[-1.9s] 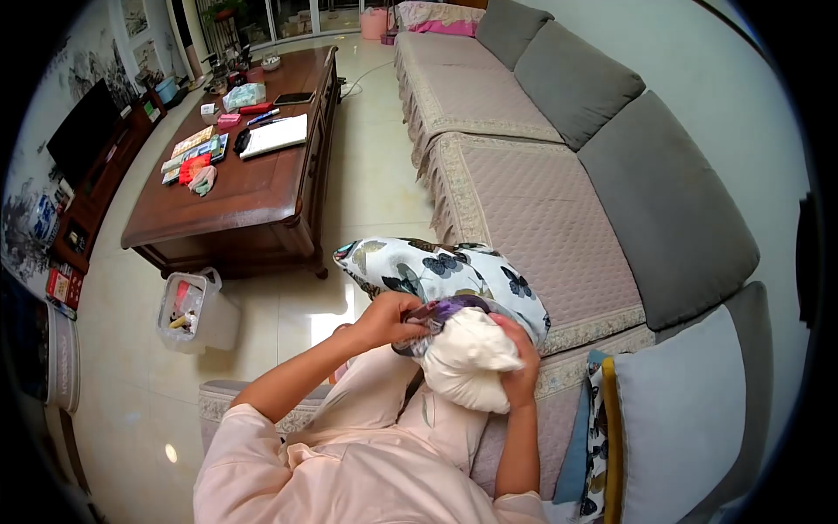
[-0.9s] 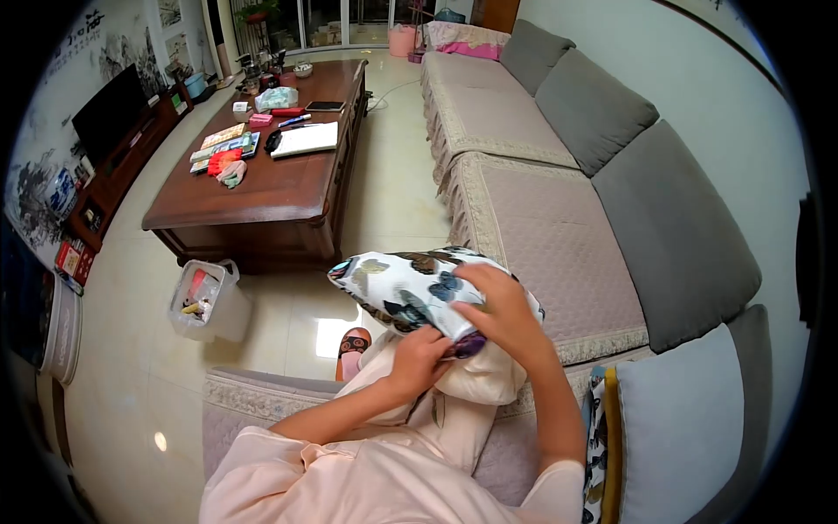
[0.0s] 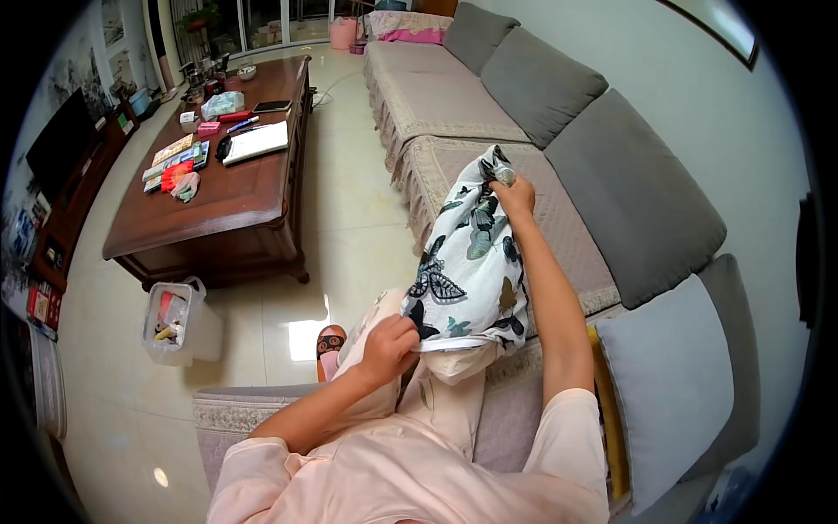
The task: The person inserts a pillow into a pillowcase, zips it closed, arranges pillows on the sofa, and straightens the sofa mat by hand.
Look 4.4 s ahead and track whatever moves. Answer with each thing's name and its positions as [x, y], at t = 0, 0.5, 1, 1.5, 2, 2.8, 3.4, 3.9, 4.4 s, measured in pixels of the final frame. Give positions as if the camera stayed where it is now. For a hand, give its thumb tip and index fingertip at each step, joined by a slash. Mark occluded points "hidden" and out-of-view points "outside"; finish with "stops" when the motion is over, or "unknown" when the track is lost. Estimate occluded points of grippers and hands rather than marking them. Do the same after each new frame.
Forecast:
butterfly-print pillowcase: [471, 262] [474, 260] [448, 259] [425, 281] [418, 270] [521, 265] [516, 297] [485, 291] [489, 253]
cream pillow insert: [461, 360] [460, 357] [471, 330] [450, 352] [425, 327] [507, 208] [537, 180] [475, 155] [470, 140]
left hand: [414, 345]/[408, 343] [422, 326]/[417, 323] [421, 325]/[413, 323] [377, 334]/[370, 332] [428, 355]/[446, 316] [464, 298]/[478, 279] [466, 200]/[471, 186] [415, 214]/[394, 184] [422, 195]/[431, 165]
right hand: [493, 185]/[501, 182] [506, 187]/[514, 183] [454, 340]/[475, 320] [387, 354]/[382, 341] [477, 321]/[481, 309] [574, 200]/[574, 202] [607, 209]/[605, 203] [578, 176]/[571, 161] [565, 124]/[553, 125]

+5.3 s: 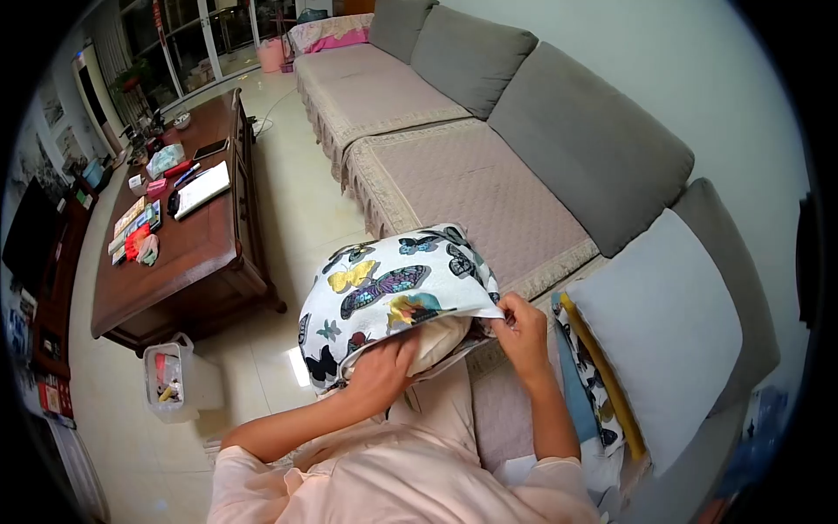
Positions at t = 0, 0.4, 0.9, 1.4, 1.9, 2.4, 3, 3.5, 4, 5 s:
butterfly-print pillowcase: [393, 291] [402, 302] [408, 303] [411, 319] [396, 325] [383, 333] [382, 327] [388, 329] [353, 282] [358, 278]
cream pillow insert: [435, 341] [449, 360] [449, 371] [395, 403] [440, 393] [412, 408] [377, 425] [396, 420] [335, 259] [357, 255]
left hand: [417, 372]/[418, 333] [429, 360]/[447, 347] [470, 360]/[479, 345] [463, 396]/[476, 377] [339, 403]/[319, 382] [288, 382]/[285, 373] [324, 365]/[297, 335] [343, 407]/[330, 380] [254, 251]/[261, 246] [316, 298]/[315, 282]
right hand: [495, 315]/[502, 312] [498, 354]/[508, 350] [510, 334]/[516, 328] [522, 378]/[526, 372] [379, 403]/[378, 385] [389, 418]/[387, 405] [398, 419]/[393, 402] [502, 377]/[502, 360] [458, 220]/[464, 216] [451, 225]/[455, 226]

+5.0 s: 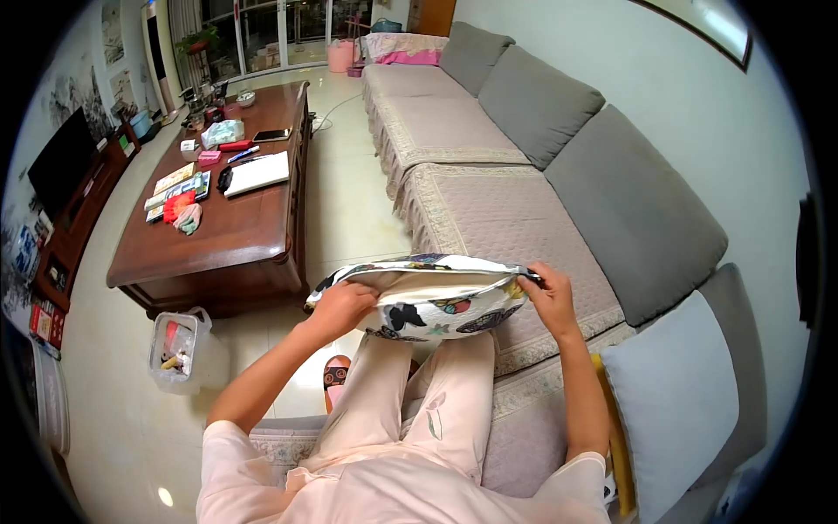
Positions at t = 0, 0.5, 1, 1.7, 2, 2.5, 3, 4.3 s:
butterfly-print pillowcase: [426, 308] [434, 314] [421, 300] [427, 302] [403, 310] [407, 305] [414, 307] [273, 295]
cream pillow insert: [429, 286] [429, 302] [391, 300] [439, 302] [404, 304] [418, 306] [425, 306] [255, 300]
left hand: [374, 316]/[377, 301] [377, 332]/[371, 325] [484, 291]/[486, 294] [422, 309]/[423, 311] [237, 328]/[236, 329] [178, 358]/[178, 357] stops
right hand: [524, 278]/[527, 279] [531, 289]/[530, 291] [516, 290]/[517, 293] [518, 291]/[518, 293] [519, 292]/[518, 295] [527, 302]/[526, 302] [531, 304]/[531, 300] [301, 271]/[311, 272]

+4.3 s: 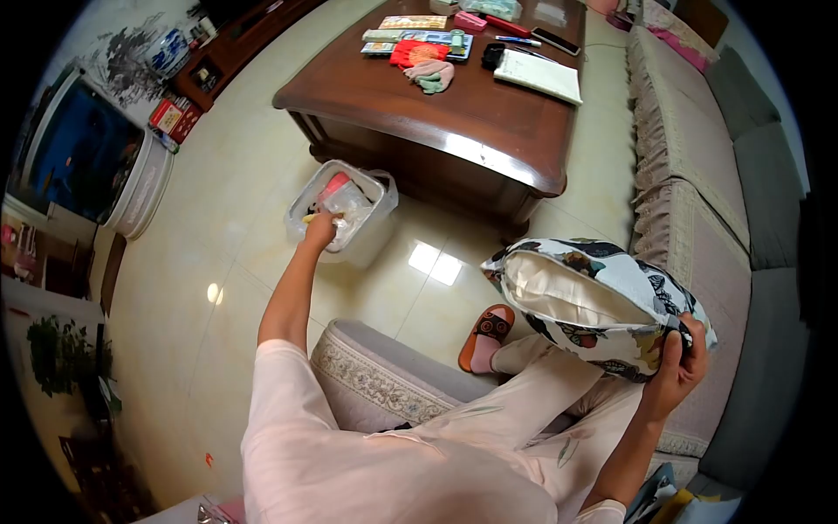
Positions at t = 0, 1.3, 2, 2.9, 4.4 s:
butterfly-print pillowcase: [602, 308] [691, 424] [594, 370] [630, 387] [681, 505]
cream pillow insert: [570, 291] [674, 443] [612, 334] [662, 382] hidden
left hand: [336, 224]/[342, 218] [626, 397]/[653, 384] [517, 343]/[531, 333] [568, 409]/[598, 400] outside
right hand: [675, 333]/[671, 330] [728, 473]/[725, 470] [694, 335]/[693, 331] [609, 401]/[597, 399] [714, 473]/[715, 475]

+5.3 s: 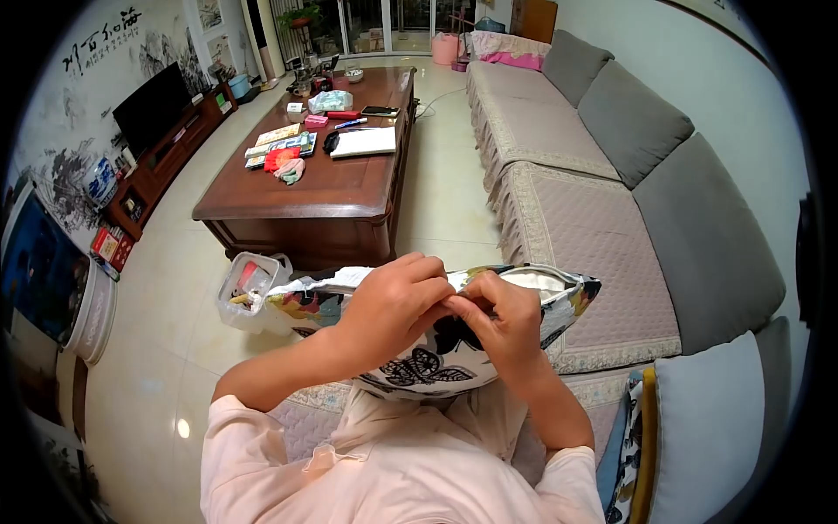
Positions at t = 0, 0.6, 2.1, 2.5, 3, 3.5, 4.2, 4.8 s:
butterfly-print pillowcase: [432, 341] [453, 337] [463, 353] [456, 358] [427, 326] [632, 162] [584, 225] [572, 248]
cream pillow insert: [530, 282] [510, 298] hidden hidden hidden hidden hidden hidden
left hand: [448, 311]/[447, 295] [401, 325]/[412, 318] [366, 365]/[342, 365] [318, 373]/[291, 368] [286, 320]/[279, 290] [493, 105]/[501, 96] [573, 207]/[579, 182] [533, 217]/[527, 224]
right hand: [451, 301]/[468, 302] [478, 339]/[486, 326] [550, 324]/[563, 325] [603, 316]/[616, 321] [540, 306]/[543, 282] [704, 217]/[701, 212] [597, 214]/[611, 198] [584, 209]/[590, 196]

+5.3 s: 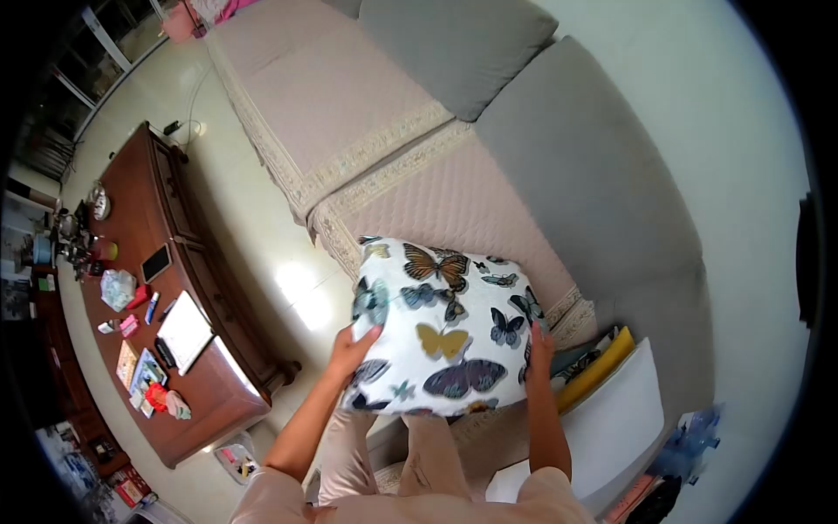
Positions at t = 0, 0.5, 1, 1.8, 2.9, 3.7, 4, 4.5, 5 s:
butterfly-print pillowcase: [445, 327] [395, 354] [387, 269] [414, 350] [410, 229] [409, 220] [409, 253] [407, 219] [407, 219]
left hand: [377, 332]/[379, 331] [308, 368]/[341, 370] [313, 312]/[344, 320] [337, 320]/[355, 337] [397, 230]/[387, 206] [400, 215]/[394, 191] [390, 293]/[387, 270] [397, 215]/[393, 190] [393, 187]/[384, 159]
right hand: [537, 325]/[531, 327] [690, 337]/[717, 280] unknown

